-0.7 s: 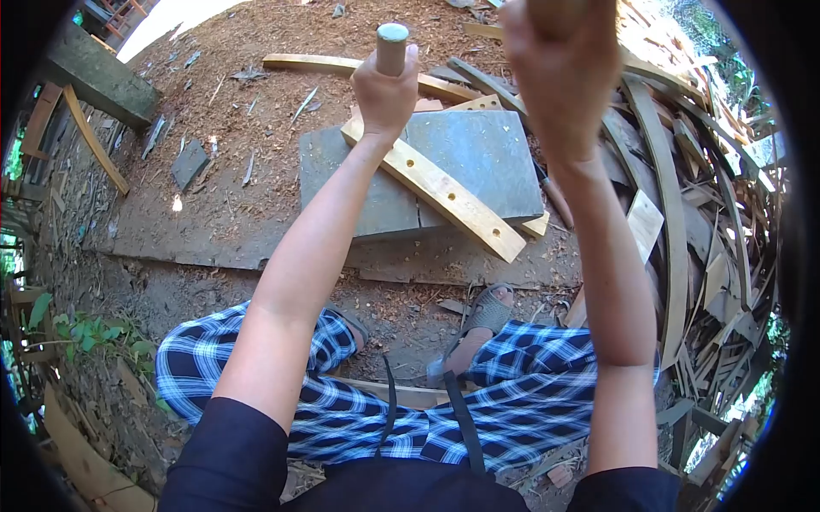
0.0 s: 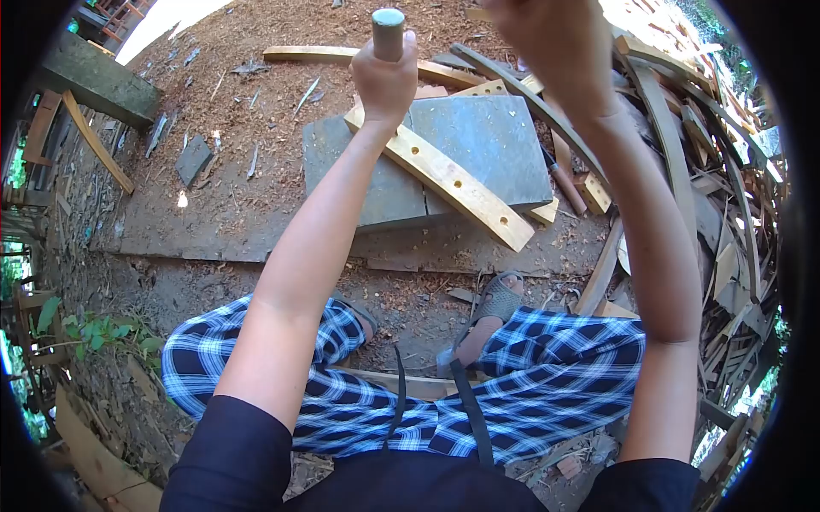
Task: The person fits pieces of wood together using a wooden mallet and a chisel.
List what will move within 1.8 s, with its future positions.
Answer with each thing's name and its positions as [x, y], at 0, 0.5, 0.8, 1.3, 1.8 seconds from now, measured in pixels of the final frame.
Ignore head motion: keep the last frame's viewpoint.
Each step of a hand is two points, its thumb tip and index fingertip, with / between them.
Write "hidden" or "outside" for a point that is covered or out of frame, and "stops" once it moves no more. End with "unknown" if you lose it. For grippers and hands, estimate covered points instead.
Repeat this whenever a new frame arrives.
chisel with wooden handle: [387, 64] [349, 66] [323, 99] [304, 95] [339, 88]
wooden mallet club: [487, 75] [460, 108] [438, 109] [433, 111] [427, 111]
left hand: [414, 35]/[406, 59] [356, 25]/[350, 41] [300, 66]/[302, 78] [272, 65]/[278, 78] [323, 43]/[315, 54]
right hand: outside [454, 163]/[486, 118] [449, 165]/[473, 118] [448, 166]/[467, 119] [446, 168]/[466, 121]

